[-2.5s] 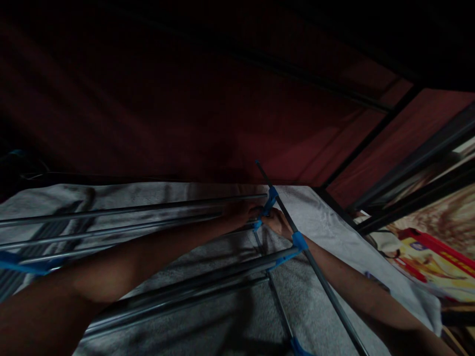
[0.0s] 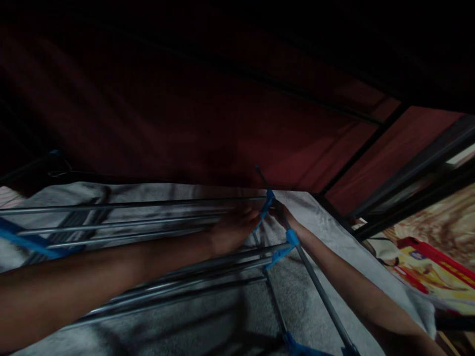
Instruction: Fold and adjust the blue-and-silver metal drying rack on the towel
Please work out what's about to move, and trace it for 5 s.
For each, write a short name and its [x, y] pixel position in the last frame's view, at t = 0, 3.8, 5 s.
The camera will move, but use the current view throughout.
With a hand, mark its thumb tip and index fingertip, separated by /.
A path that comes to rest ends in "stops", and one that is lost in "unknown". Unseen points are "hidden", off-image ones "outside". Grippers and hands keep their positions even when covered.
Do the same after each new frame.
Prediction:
blue-and-silver metal drying rack: [182, 269] [161, 284] [178, 288]
left hand: [251, 225]/[262, 220] [16, 208]/[7, 207] outside

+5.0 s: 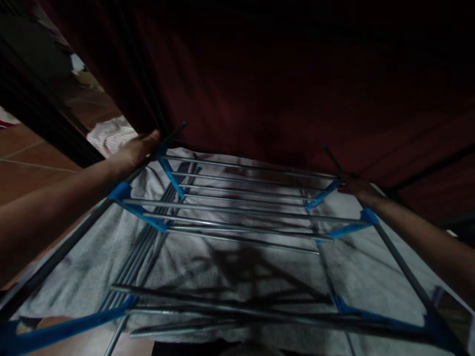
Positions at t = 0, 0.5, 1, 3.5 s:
blue-and-silver metal drying rack: [245, 232] [236, 236] [238, 235] [225, 221]
left hand: [157, 131]/[160, 142] [137, 172]/[141, 173] [77, 196]/[88, 179] [337, 236]/[340, 229]
right hand: [340, 175]/[335, 174] [331, 196]/[319, 186] [255, 267]/[247, 268] [339, 237]/[335, 225]

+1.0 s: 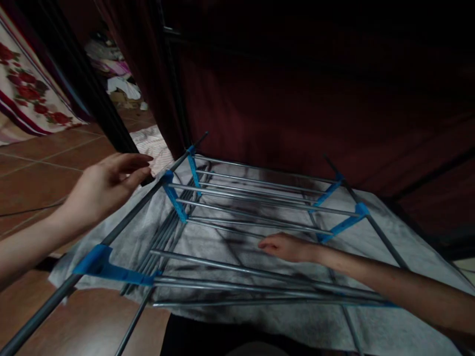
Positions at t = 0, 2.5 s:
blue-and-silver metal drying rack: [249, 222] [235, 217]
left hand: [153, 170]/[151, 163] [335, 227]/[338, 223]
right hand: [264, 249]/[256, 251] [337, 228]/[334, 220]

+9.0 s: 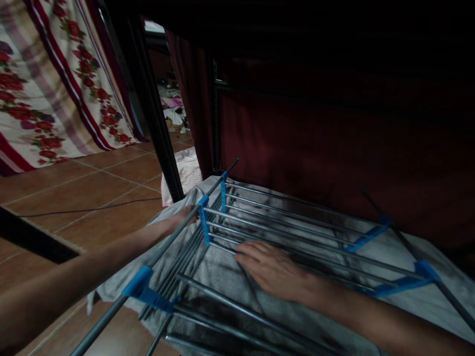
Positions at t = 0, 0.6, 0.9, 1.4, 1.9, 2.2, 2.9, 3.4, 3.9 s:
blue-and-silver metal drying rack: [286, 259] [280, 253] [278, 254] [277, 254] [279, 255] [278, 254] [275, 251] [285, 269] [284, 291]
left hand: [210, 207]/[206, 212] [233, 170]/[232, 178] [230, 173]/[231, 178] [231, 174]/[232, 179] [235, 174]/[233, 180] [237, 175]/[233, 180] [225, 163]/[227, 172] [209, 206]/[207, 211] [183, 269]/[179, 264]
right hand: [248, 266]/[231, 263] [268, 200]/[269, 200] [268, 197]/[270, 199] [269, 198]/[269, 200] [269, 197]/[272, 202] [269, 197]/[272, 203] [279, 202]/[273, 191] [294, 310]/[282, 306] [229, 317]/[221, 297]

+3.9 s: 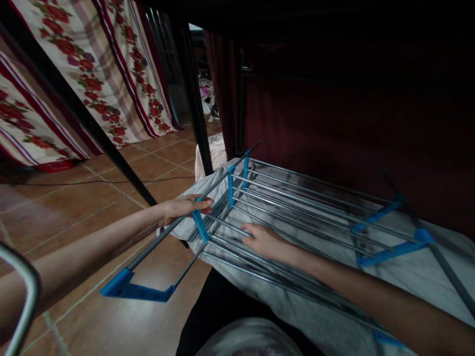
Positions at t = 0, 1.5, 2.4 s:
left hand: [216, 201]/[213, 204] [220, 193]/[215, 198] [219, 189]/[216, 199]
right hand: [243, 238]/[238, 230] [198, 208]/[208, 200] [199, 208]/[205, 206]

